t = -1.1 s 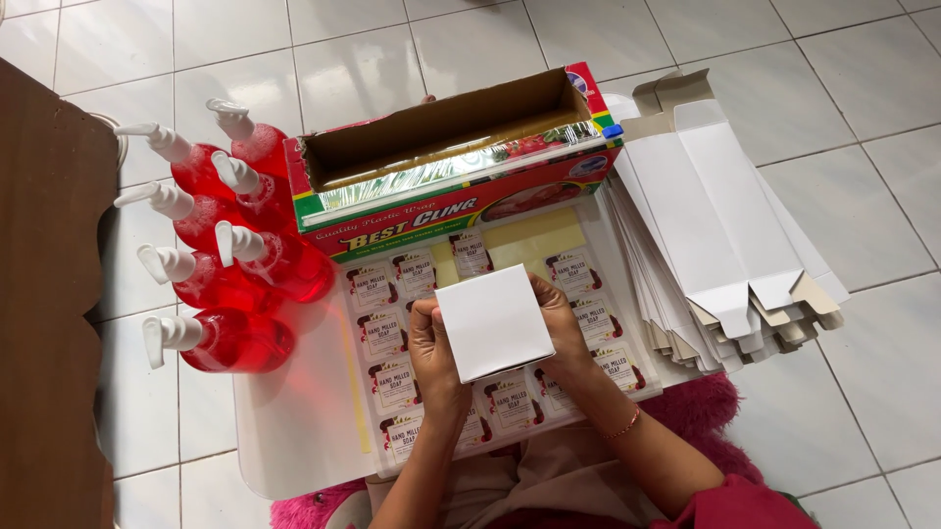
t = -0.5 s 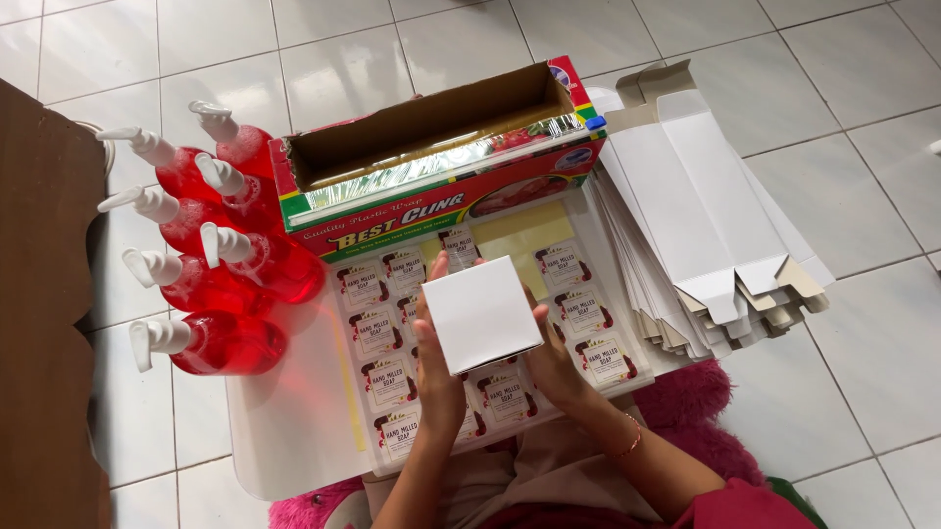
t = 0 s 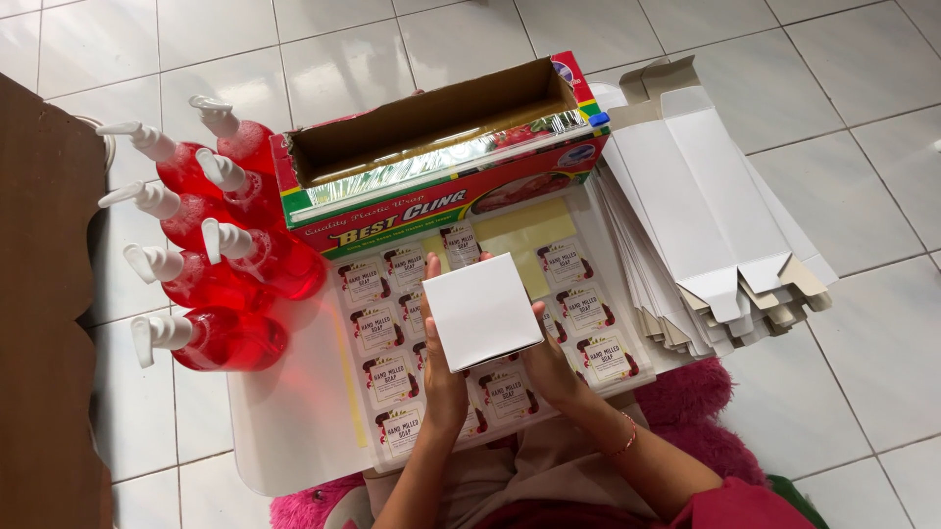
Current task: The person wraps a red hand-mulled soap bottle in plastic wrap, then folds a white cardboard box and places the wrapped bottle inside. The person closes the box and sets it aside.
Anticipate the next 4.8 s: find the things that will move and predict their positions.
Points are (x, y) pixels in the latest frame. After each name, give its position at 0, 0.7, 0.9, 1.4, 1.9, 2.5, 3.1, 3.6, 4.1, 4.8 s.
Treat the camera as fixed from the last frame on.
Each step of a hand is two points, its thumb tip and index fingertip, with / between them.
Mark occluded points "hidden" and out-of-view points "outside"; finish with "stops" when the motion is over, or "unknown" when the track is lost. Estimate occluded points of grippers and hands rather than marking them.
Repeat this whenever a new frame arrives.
folded white cardboard box: (482, 313) (490, 313) (488, 319) outside outside (241, 386) (259, 370) (255, 359) (201, 370) (201, 370)
left hand: (426, 323)/(429, 270) (512, 368)/(448, 297) (508, 371)/(447, 304) (384, 483)/(329, 431) (162, 478)/(136, 466) (304, 403)/(272, 372) (305, 387)/(292, 368) (300, 378)/(291, 364) (187, 436)/(145, 423) (446, 393)/(444, 350)
right hand: (548, 307)/(497, 294) (501, 365)/(509, 333) (497, 370)/(497, 345) (430, 437)/(415, 345) (410, 422)/(383, 365) (422, 419)/(393, 380) (429, 416)/(402, 380) (422, 416)/(396, 379) (427, 414)/(403, 376) (540, 366)/(530, 306)

